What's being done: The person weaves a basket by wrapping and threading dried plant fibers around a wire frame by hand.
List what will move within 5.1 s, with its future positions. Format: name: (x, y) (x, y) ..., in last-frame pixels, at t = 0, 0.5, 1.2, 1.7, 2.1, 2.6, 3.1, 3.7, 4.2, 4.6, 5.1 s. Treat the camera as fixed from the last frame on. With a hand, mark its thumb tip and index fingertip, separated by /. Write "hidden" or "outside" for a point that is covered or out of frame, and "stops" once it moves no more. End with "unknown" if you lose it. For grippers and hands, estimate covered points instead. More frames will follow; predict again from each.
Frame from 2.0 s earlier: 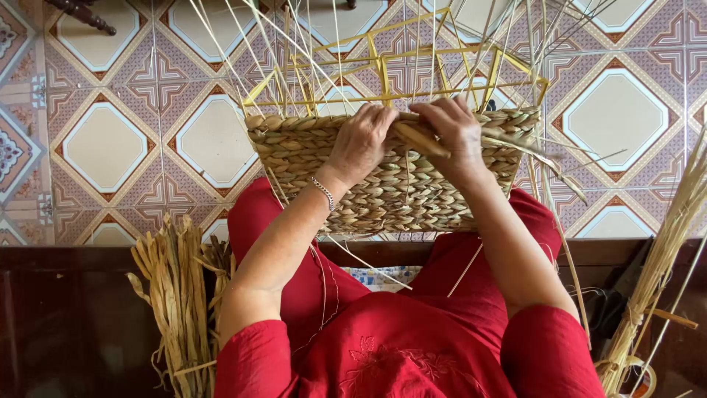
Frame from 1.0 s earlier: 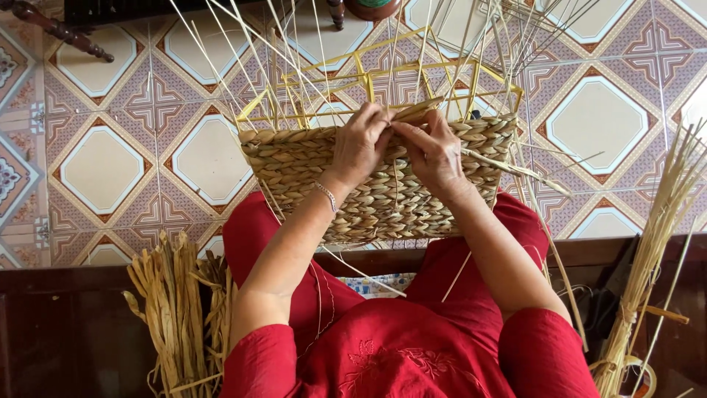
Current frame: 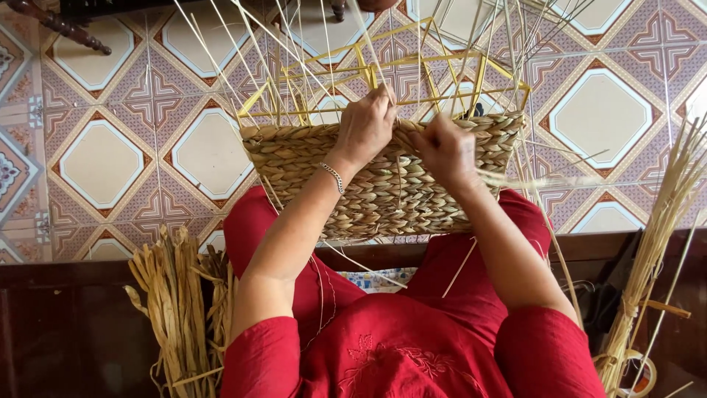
woven basket on yellow wire frame: (382, 163) (383, 159) (376, 158) (371, 158) (369, 161) (362, 169) (378, 162) (378, 160) (374, 161) (377, 165) (368, 166)
long dried fiber strand: hidden hidden hidden (169, 328) (167, 314) (381, 164) (538, 188) (561, 157) (542, 152) (542, 117) (539, 117)
left hand: (395, 102)/(390, 104) (396, 108)/(386, 115) (203, 190)/(203, 189) (168, 273)/(163, 272) (177, 259)/(179, 257) (367, 173)/(365, 170) (391, 115)/(390, 106) (392, 127)/(388, 129) (389, 98)/(399, 75) (396, 135)/(415, 113) (425, 134)/(412, 129)
right hand: (414, 129)/(429, 135) (410, 120)/(430, 125) (438, 112)/(447, 116) (447, 125)/(451, 125) (442, 124)/(447, 125) (415, 150)/(408, 137) (656, 86)/(650, 81) (406, 122)/(419, 120) (435, 145)/(442, 139) (450, 113)/(449, 114) (469, 121)/(477, 124)

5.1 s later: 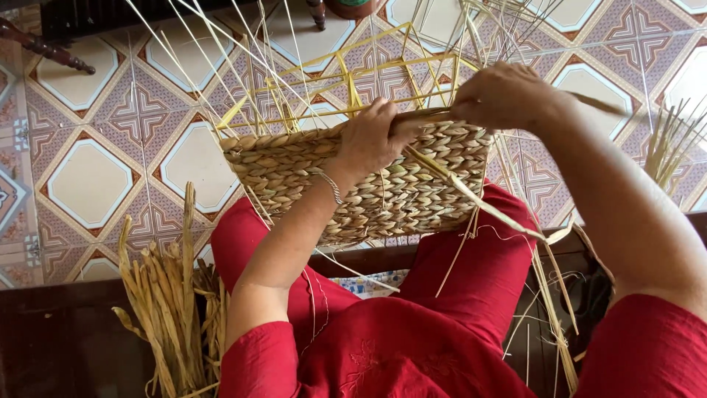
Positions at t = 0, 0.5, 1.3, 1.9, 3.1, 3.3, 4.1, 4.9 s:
long dried fiber strand: (519, 102) (531, 99) (524, 127) (479, 95) (509, 138) (511, 134) (509, 160) (505, 141)
left hand: (411, 127)/(398, 124) (382, 119)/(384, 128) (397, 117)/(413, 101) (417, 138)/(407, 124) (404, 87)/(408, 70) (406, 90)/(411, 84) (436, 123)/(425, 115) (413, 94)/(405, 71)
right hand: (452, 111)/(460, 113) (422, 100)/(438, 101) (470, 115)/(473, 115) (487, 95)/(497, 96) (462, 112)/(466, 116) (438, 158)/(440, 136) (463, 109)/(468, 112) (448, 123)/(464, 117)

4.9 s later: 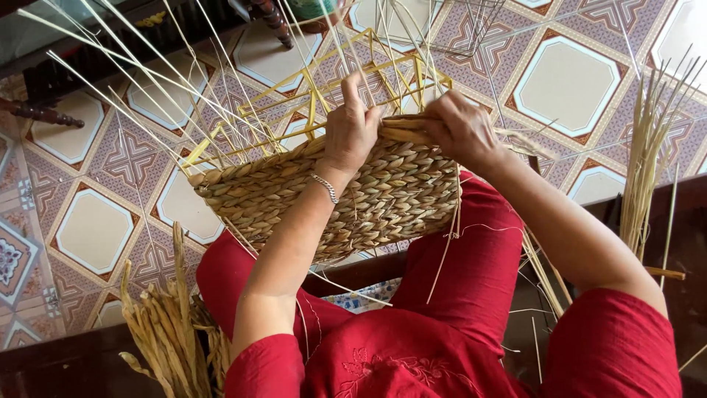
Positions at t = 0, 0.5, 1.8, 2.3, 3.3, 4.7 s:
long dried fiber strand: (475, 135) (484, 123) (496, 122) (489, 141) (543, 76) (437, 125)
left hand: (376, 103)/(363, 83) (386, 112)/(394, 101) (401, 128)/(391, 128) (373, 88)/(372, 84) (418, 129)/(406, 122) (176, 258)/(172, 255)
right hand: (415, 126)/(430, 118) (454, 116)/(461, 121) (433, 117)/(443, 118) (436, 137)/(441, 119) (435, 94)/(441, 99) (427, 106)/(445, 109)

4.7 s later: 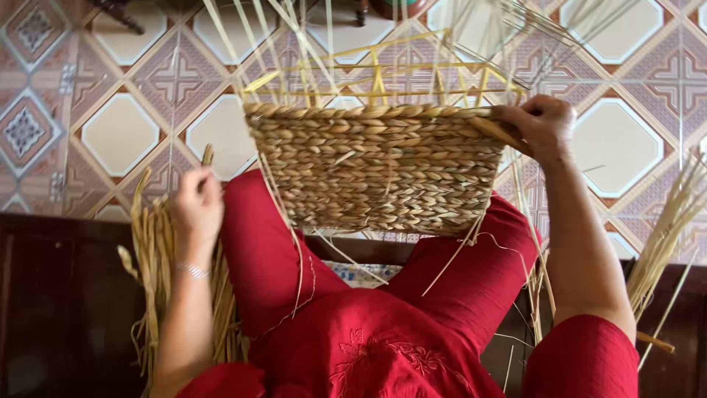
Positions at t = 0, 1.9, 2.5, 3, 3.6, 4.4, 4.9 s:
long dried fiber strand: (503, 133) (556, 158) hidden hidden hidden hidden hidden
thick pale dried fiber strand: hidden outside (636, 106) (613, 123) (644, 147) (566, 172) (542, 172)
left hand: (216, 180)/(213, 176) (475, 113)/(477, 99) (465, 119)/(476, 106) (479, 98)/(484, 77) (485, 116)/(506, 107) (494, 109)/(499, 101) (485, 110)/(481, 116)
right hand: (501, 111)/(517, 119) (695, 41)/outside (481, 110)/(502, 111) (518, 149)/(533, 143) (534, 92)/(549, 96) (555, 101)/(576, 106) (504, 121)/(532, 127)

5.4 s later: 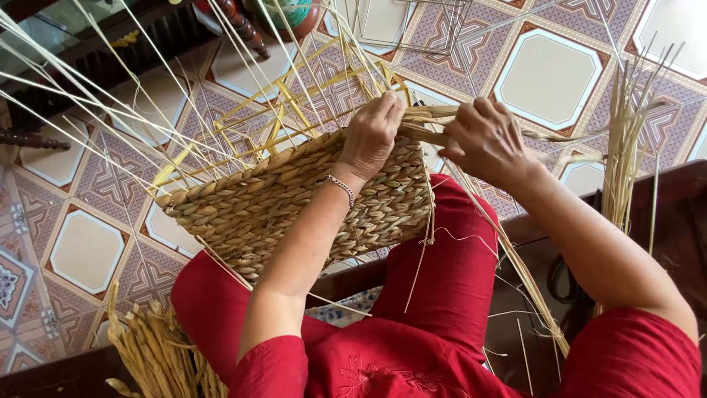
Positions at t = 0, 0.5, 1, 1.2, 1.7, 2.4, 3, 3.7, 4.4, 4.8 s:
thick pale dried fiber strand: (464, 115) (435, 48) (401, 41) (394, 41) (417, 40) (419, 39) (355, 127) (365, 118) (504, 50) (235, 165)
left hand: (395, 104)/(400, 101) (399, 108)/(395, 104) (393, 109)/(384, 100) (397, 101)/(383, 87) (396, 112)/(395, 89) (392, 131)/(393, 133) (392, 95)/(395, 92) (384, 109)/(385, 100) (425, 114)/(423, 84) (386, 100)/(397, 93)
right hand: (438, 150)/(455, 132) (431, 79)/(439, 77) (423, 71)/(428, 83) (450, 104)/(448, 113) (420, 97)/(421, 91) (410, 103)/(418, 94) (420, 94)/(411, 72) (429, 73)/(419, 65) outside/(573, 3) (424, 148)/(432, 131)

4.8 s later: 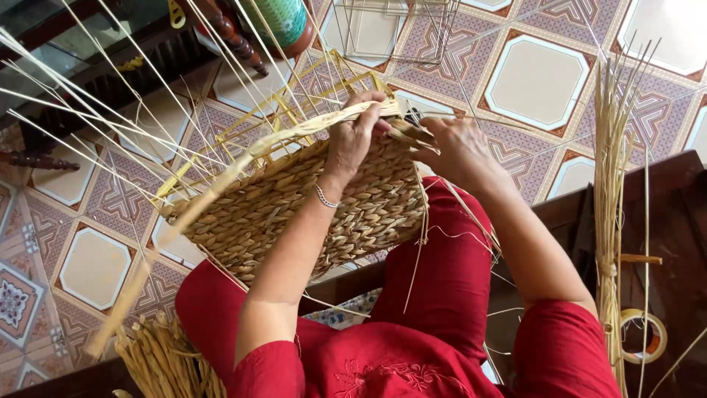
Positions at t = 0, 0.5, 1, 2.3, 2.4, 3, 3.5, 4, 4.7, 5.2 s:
thick pale dried fiber strand: (232, 174) (428, 256) (229, 207) (378, 274) (394, 281) (421, 276) (452, 271) (423, 265) (402, 258) (383, 257)
left hand: (375, 106)/(385, 100) (405, 129)/(411, 103) (395, 110)/(398, 111) (414, 162)/(415, 139) (409, 164)/(421, 143) (373, 105)/(378, 93) (372, 109)/(400, 103) (388, 104)/(396, 94) (380, 44)/(374, 56) (414, 130)/(406, 113)
right hand: (414, 151)/(421, 135) (421, 91)/(424, 103) (407, 119)/(410, 120) (407, 95)/(409, 93) (408, 94)/(408, 90) (403, 100)/(391, 102) (409, 109)/(399, 112) (405, 102)/(396, 103) (393, 106)/(389, 118) (392, 108)/(391, 102)

